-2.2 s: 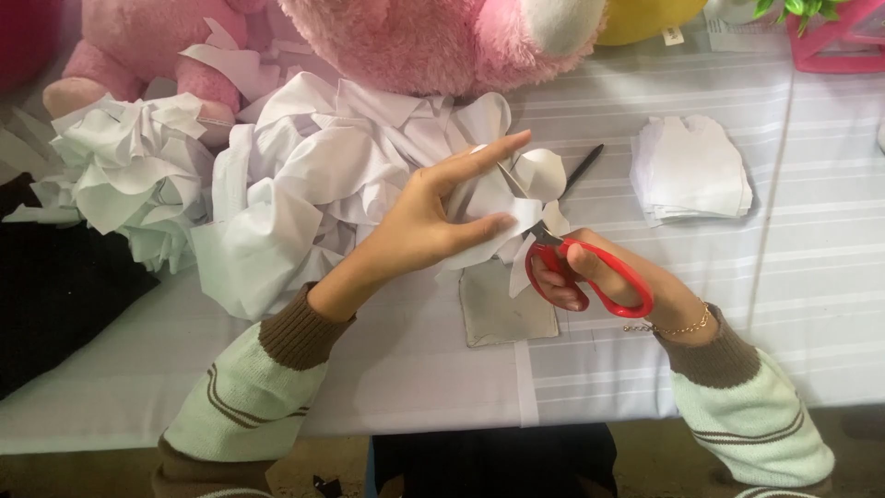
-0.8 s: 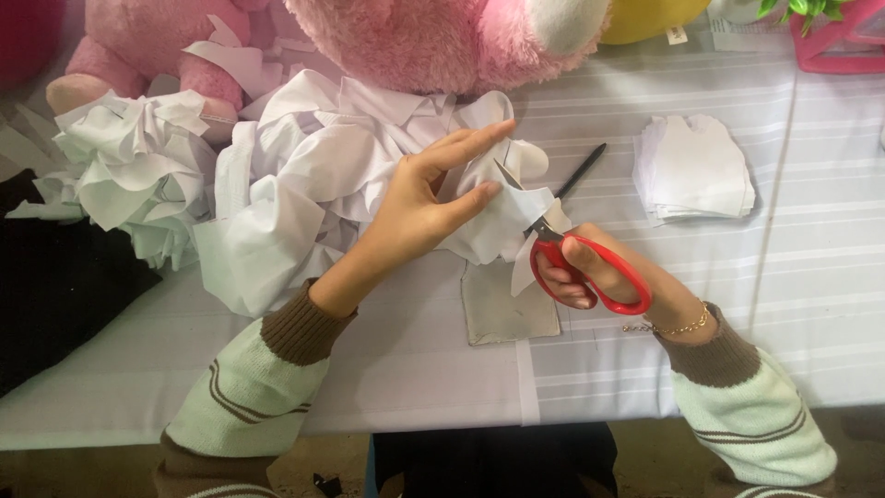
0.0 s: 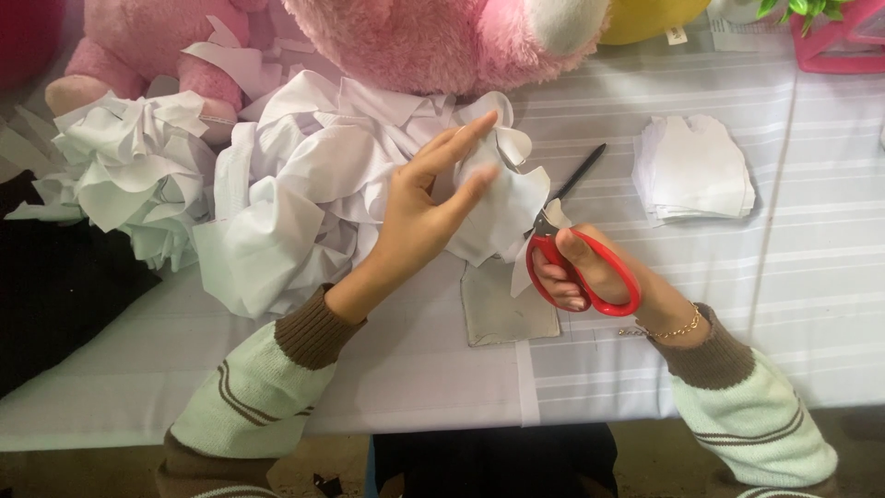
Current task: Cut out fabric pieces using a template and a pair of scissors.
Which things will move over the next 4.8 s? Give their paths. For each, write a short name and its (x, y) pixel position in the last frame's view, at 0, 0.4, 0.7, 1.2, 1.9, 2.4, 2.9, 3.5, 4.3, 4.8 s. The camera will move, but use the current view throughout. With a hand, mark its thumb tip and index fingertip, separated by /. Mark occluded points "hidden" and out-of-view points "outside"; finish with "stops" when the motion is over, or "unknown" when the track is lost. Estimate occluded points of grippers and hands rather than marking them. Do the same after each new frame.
red-handled scissors: (552, 239) (548, 238) (546, 238) (548, 237) (547, 234) (546, 234) (547, 235) (538, 247) (561, 263) (563, 259)
white fabric piece with traced outline: (501, 199) (498, 199) (496, 200) (498, 192) (497, 192) (497, 192) (495, 192) (477, 208) (486, 227) (487, 221)
left hand: (496, 174)/(491, 110) (496, 176)/(484, 107) (496, 177)/(480, 112) (515, 195)/(489, 117) (500, 188)/(485, 125) (499, 191)/(480, 133) (498, 188)/(485, 131) (471, 192)/(459, 180) (477, 214)/(488, 189) (489, 225)/(471, 160)
right hand: (562, 226)/(564, 279) (555, 226)/(562, 279) (555, 221)/(557, 280) (574, 224)/(549, 282) (569, 222)/(543, 280) (559, 219)/(547, 277) (553, 221)/(549, 276) (538, 230)/(550, 285) (564, 245)/(575, 305) (556, 253)/(584, 299)

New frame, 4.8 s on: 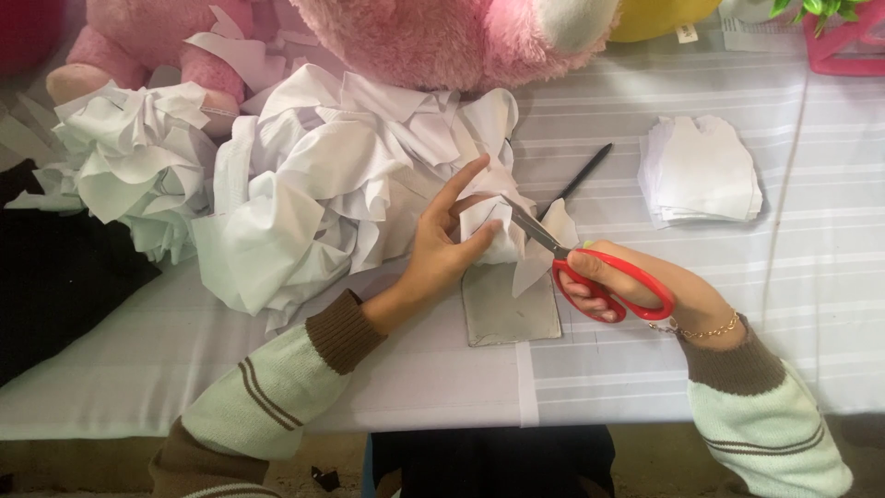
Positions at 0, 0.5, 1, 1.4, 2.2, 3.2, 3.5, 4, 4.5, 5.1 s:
red-handled scissors: (570, 259) (573, 263) (575, 272) (575, 273) (557, 234) (594, 218) (590, 222) (582, 227) (580, 228) (562, 256)
white fabric piece with traced outline: (494, 219) (499, 237) (503, 250) (503, 250) (513, 265) (506, 228) (513, 226) (506, 211) (498, 218) (486, 205)
left hand: (496, 223)/(479, 157) (503, 248)/(524, 207) (502, 264)/(533, 230) (501, 266)/(533, 232) (519, 292)/(508, 163) (479, 200)/(495, 196) (500, 231)/(521, 227) (511, 230)/(521, 189) (505, 230)/(509, 191) (493, 210)/(481, 156)
right hand: (563, 252)/(590, 299) (562, 267)/(598, 299) (560, 280)/(596, 307) (557, 279)/(600, 307) (537, 265)/(539, 265) (557, 243)/(560, 240) (555, 245)/(557, 240) (548, 241)/(549, 238) (569, 243)/(561, 267) (575, 249)/(559, 298)

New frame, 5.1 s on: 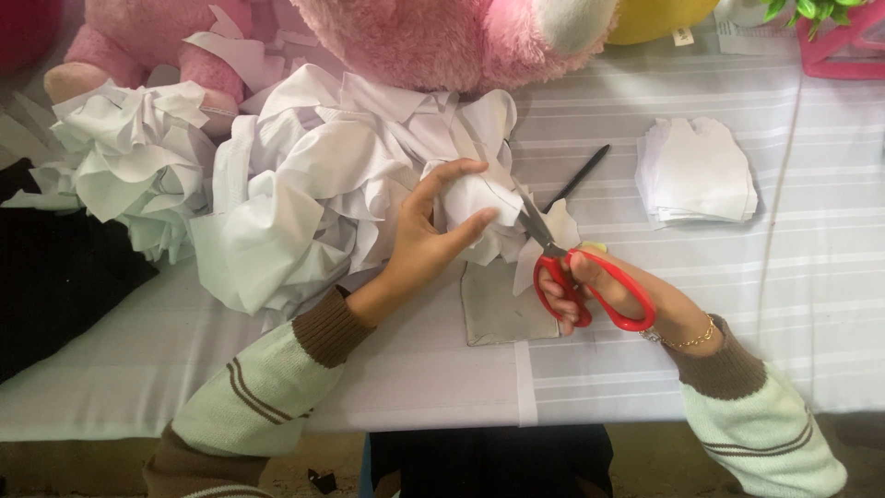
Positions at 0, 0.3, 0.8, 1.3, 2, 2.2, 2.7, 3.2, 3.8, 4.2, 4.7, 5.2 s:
left hand: (491, 213)/(480, 159) (483, 204)/(469, 140) (490, 222)/(486, 150) (493, 222)/(489, 152) (492, 218)/(485, 147) (492, 219)/(485, 148) (489, 219)/(484, 148) (490, 216)/(484, 149) (494, 207)/(478, 145) stops
right hand: (573, 252)/(557, 301) (566, 262)/(567, 309) (558, 267)/(571, 305) (559, 266)/(570, 306) (555, 263)/(574, 303) (553, 262)/(572, 303) (550, 257)/(566, 302) (547, 260)/(566, 303) (549, 259)/(566, 303) (547, 261)/(565, 303) (541, 259)/(564, 304) (539, 256)/(564, 303)

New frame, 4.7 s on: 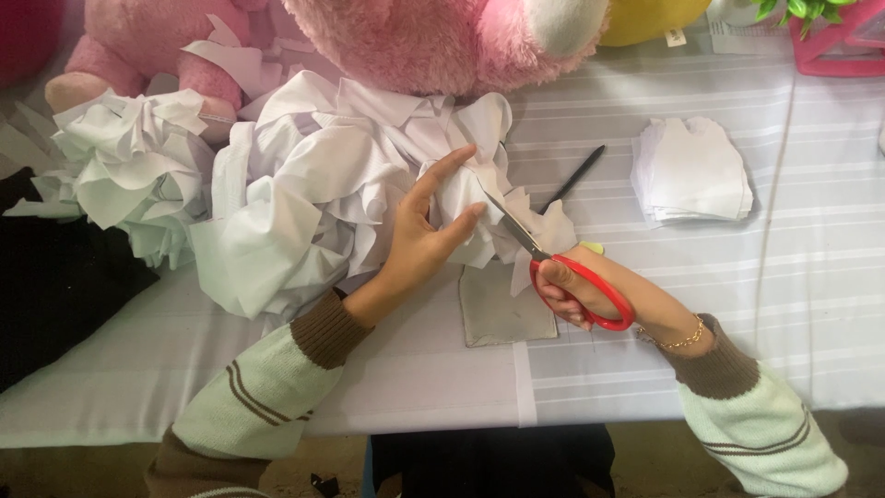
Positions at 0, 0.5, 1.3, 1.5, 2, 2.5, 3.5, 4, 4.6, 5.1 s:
red-handled scissors: (548, 263) (547, 262) (548, 263) (547, 265) (546, 264) (544, 263) (564, 228) (576, 221) stops
white fabric piece with traced outline: (472, 205) (472, 204) (486, 210) (486, 211) (485, 210) (483, 211) (497, 237) (503, 242) (501, 226) (499, 222)
left hand: (484, 207)/(467, 144) (487, 208)/(468, 147) (507, 231)/(487, 153) (507, 232)/(487, 155) (509, 233)/(482, 150) (508, 229)/(478, 146) (519, 257)/(488, 158) (497, 231)/(501, 179) (500, 230)/(472, 183) (512, 244)/(524, 216)
right hand: (537, 259)/(561, 304) (535, 256)/(561, 303) (553, 252)/(556, 309) (553, 254)/(553, 309) (547, 254)/(554, 306) (542, 256)/(554, 305) (539, 233)/(548, 275) (534, 243)/(550, 274) (537, 239)/(557, 272) (540, 234)/(555, 277)

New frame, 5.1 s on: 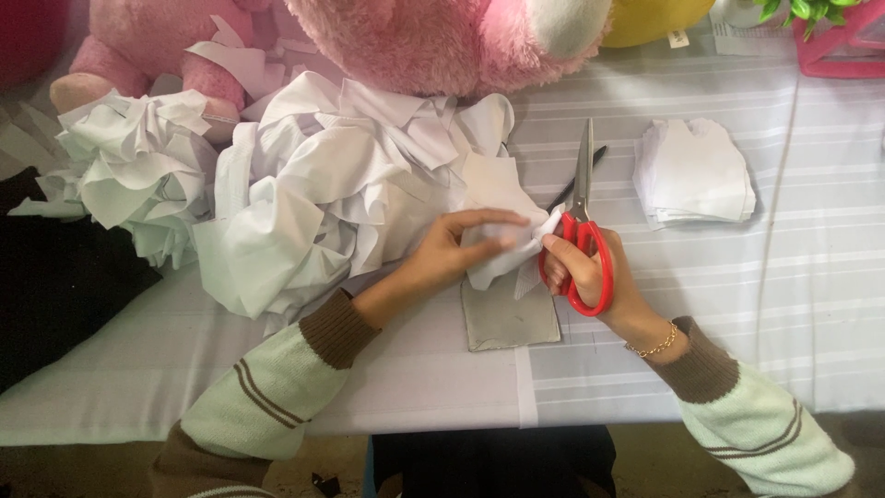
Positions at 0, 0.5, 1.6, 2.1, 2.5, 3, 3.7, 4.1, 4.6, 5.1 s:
red-handled scissors: (581, 223) (576, 222) (536, 263) (536, 264) (536, 262) stops
white fabric piece with traced outline: (501, 221) (492, 214) (475, 196) (475, 196) (473, 191) (473, 190) (474, 190) (477, 191) (495, 201) (492, 201)
left hand: (513, 244)/(526, 216) (504, 228)/(505, 185) (498, 223)/(459, 154) (501, 227)/(452, 151) (500, 223)/(440, 144) (499, 222)/(441, 143) (500, 223)/(439, 144) (501, 225)/(445, 146) (515, 240)/(468, 155) (512, 238)/(463, 157)
right hand: (542, 234)/(557, 277) (542, 234)/(546, 266) (554, 252)/(523, 308) (556, 252)/(531, 310) (554, 246)/(532, 305) (548, 245)/(533, 302) (540, 243)/(535, 299) (557, 243)/(533, 301) (570, 242)/(534, 297) (566, 246)/(534, 302)

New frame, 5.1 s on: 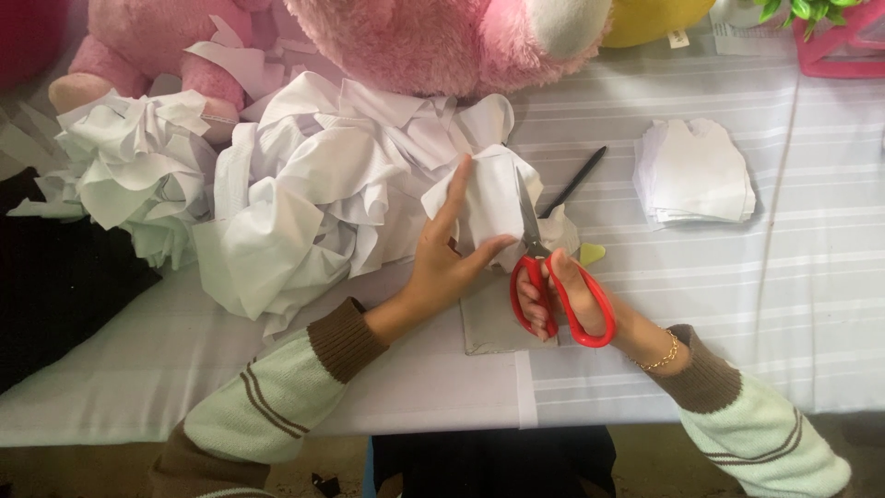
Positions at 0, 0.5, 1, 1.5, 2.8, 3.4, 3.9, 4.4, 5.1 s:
red-handled scissors: (539, 257) (540, 255) (541, 255) (539, 253) (543, 257) (548, 252) (548, 251) (539, 265) (536, 278)
white fabric piece with traced outline: (491, 202) (492, 202) (489, 201) (485, 199) (494, 204) (501, 209) (500, 208) (472, 204) (465, 192)
left hand: (511, 239)/(462, 158) (513, 244)/(467, 160) (499, 231)/(463, 161) (497, 227)/(457, 158) (505, 242)/(467, 163) (510, 248)/(479, 167) (509, 248)/(479, 168) (480, 206)/(462, 154) (463, 194)/(448, 127)
right hand: (565, 247)/(533, 303) (567, 241)/(534, 300) (562, 243)/(534, 300) (551, 243)/(537, 299) (569, 246)/(534, 303) (577, 239)/(536, 292) (570, 240)/(538, 292) (563, 246)/(535, 309) (546, 263)/(541, 325)

